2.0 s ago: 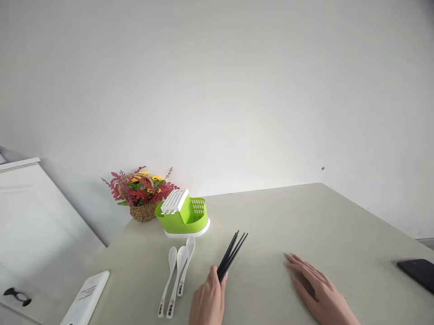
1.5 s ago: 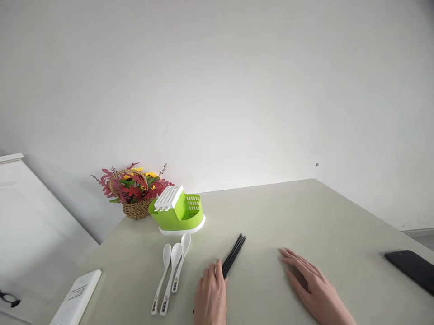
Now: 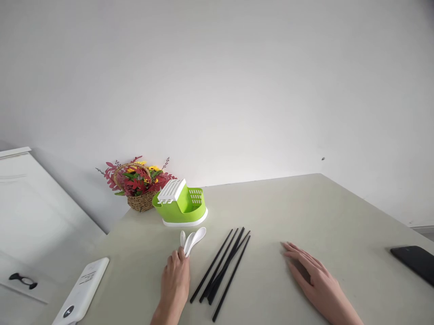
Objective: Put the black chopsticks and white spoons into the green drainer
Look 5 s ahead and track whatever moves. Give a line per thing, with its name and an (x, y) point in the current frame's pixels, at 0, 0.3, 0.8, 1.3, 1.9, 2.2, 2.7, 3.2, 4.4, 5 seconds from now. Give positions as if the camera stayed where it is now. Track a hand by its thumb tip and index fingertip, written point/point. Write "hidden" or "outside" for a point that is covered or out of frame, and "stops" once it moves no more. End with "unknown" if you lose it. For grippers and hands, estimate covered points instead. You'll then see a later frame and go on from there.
green drainer: (180, 204) (180, 204) (180, 204) (180, 204) (180, 204) (180, 204) (182, 205) (224, 198) (255, 201) (255, 201)
pair of black chopsticks: (214, 265) (214, 265) (214, 265) (214, 265) (214, 265) (214, 265) (214, 265) (214, 265) (215, 263) (215, 249)
white spoon: (192, 244) (193, 242) (254, 241) (276, 256) (278, 262) (271, 278) stops
white spoon: (182, 241) (187, 239) (245, 236) (263, 248) (269, 252) (261, 264) stops
white spoon: (188, 245) (191, 242) (250, 241) (271, 254) (282, 265) (276, 272) stops
left hand: (182, 258)/(182, 254) (181, 259)/(185, 252) (240, 259)/(245, 251) (255, 274)/(264, 254) (267, 275)/(266, 258) (260, 264)/(250, 240) (180, 198)/(175, 188) (230, 196)/(227, 184) (220, 257)/(218, 254) (210, 253)/(212, 255)
right hand: (290, 266)/(283, 254) (290, 265)/(283, 253) (293, 261)/(285, 248) (296, 258)/(288, 242) (295, 258)/(283, 244) (296, 259)/(288, 243) (301, 256)/(296, 240) (301, 256)/(297, 242) (302, 258)/(299, 245) (302, 257)/(298, 246)

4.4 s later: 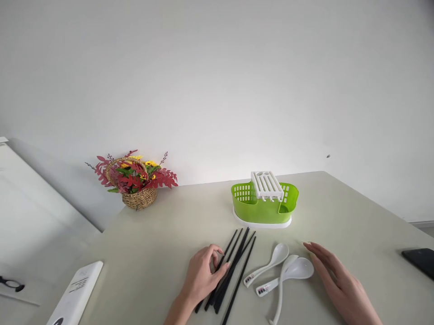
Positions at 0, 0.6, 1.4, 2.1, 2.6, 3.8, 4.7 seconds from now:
pair of black chopsticks: (221, 267) (220, 250) (204, 225) (211, 240) (240, 246) (213, 240) (242, 185)
left hand: (226, 261)/(223, 258) (215, 255)/(216, 258) (207, 232)/(208, 230) (215, 247)/(217, 245) (241, 273)/(249, 274) (219, 256)/(226, 257) (210, 248)/(213, 259)
right hand: (314, 261)/(308, 247) (314, 260)/(308, 248) (314, 262)/(311, 249) (305, 253)/(300, 239) (240, 216)/(245, 234) (208, 220)/(216, 233) (241, 161)/(246, 171)

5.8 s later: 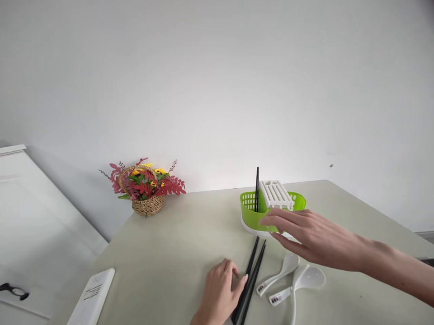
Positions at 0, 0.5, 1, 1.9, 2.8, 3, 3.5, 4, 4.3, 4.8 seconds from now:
pair of black chopsticks: (248, 274) (247, 274) (243, 268) (253, 255) (254, 178) (251, 184) (252, 191) (255, 188) stops
left hand: (243, 276)/(238, 278) (236, 286)/(236, 284) (235, 288)/(234, 290) (245, 263)/(246, 265) (231, 228)/(232, 234) (229, 226)/(231, 235) (230, 227)/(232, 237) (233, 228)/(233, 239) (235, 230)/(235, 241) (235, 232)/(236, 242)
right hand: (276, 234)/(264, 228) (296, 246)/(278, 236) (312, 257)/(292, 247) (244, 235)/(237, 232) (261, 150)/(264, 157) (251, 161)/(255, 166) (248, 171)/(251, 176) (255, 184)/(252, 185) (268, 239)/(259, 239) (263, 250)/(258, 251)

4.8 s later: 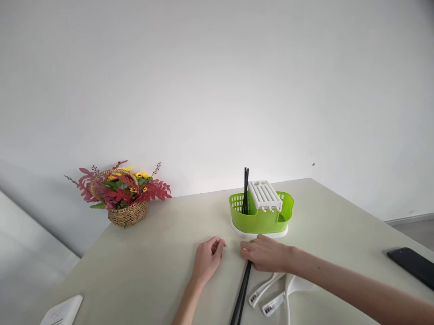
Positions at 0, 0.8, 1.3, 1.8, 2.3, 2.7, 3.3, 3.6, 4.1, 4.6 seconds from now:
pair of black chopsticks: (243, 288) (235, 243) (232, 236) (235, 243) (239, 243) (249, 225) (243, 192) (241, 195) (244, 192) (244, 192)
left hand: (225, 240)/(226, 251) (237, 250)/(234, 268) (230, 250)/(232, 264) (238, 253)/(241, 268) (242, 254)/(246, 271) (241, 253)/(248, 266) (244, 253)/(249, 266) (245, 253)/(248, 267) (246, 254)/(248, 268) (247, 258)/(249, 272)
right hand: (255, 258)/(250, 259) (245, 229)/(250, 233) (236, 243)/(228, 229) (232, 231)/(243, 245) (240, 228)/(239, 234) (259, 190)/(261, 199) (243, 168)/(247, 175) (240, 173)/(242, 177) (277, 222)/(276, 229) (312, 284)/(298, 267)

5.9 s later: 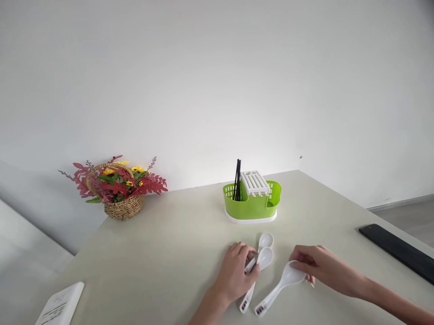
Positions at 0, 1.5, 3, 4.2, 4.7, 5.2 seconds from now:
white spoon: (280, 286) (240, 199) stops
white spoon: (260, 250) (260, 250) (265, 230) (229, 195) stops
white spoon: (255, 278) (258, 276) (257, 273) (256, 271) (254, 272) (254, 260)
left hand: (258, 267)/(258, 259) (258, 269)/(257, 259) (259, 276)/(261, 279) (257, 285)/(259, 269) (256, 284)/(259, 267) (258, 256)/(252, 252)
right hand: (291, 263)/(298, 273) (246, 198)/(239, 199) (277, 216)/(276, 220) (234, 191)/(230, 195) (246, 210)/(241, 200) (269, 238)/(268, 237)

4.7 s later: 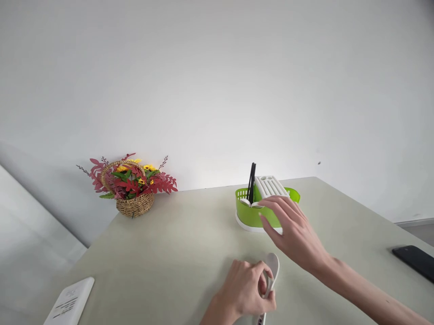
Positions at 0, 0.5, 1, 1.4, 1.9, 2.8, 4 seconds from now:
green drainer: (266, 205) (266, 205) (266, 205) (266, 205) (266, 205) (266, 205) (283, 194)
white spoon: (268, 284) (269, 272) (255, 269) (260, 173) (240, 187) (241, 195) (259, 186)
left hand: (271, 299)/(274, 280) (276, 269)/(267, 263) (250, 272)/(249, 271) (240, 239)/(241, 251) (242, 240)/(240, 252) (241, 241)/(236, 253) (236, 235)/(232, 247)
right hand: (263, 217)/(258, 206) (287, 250)/(285, 248) (276, 250)/(269, 250) (281, 164)/(275, 160) (241, 184)/(240, 187) (243, 200)/(242, 193) (278, 195)/(273, 172)

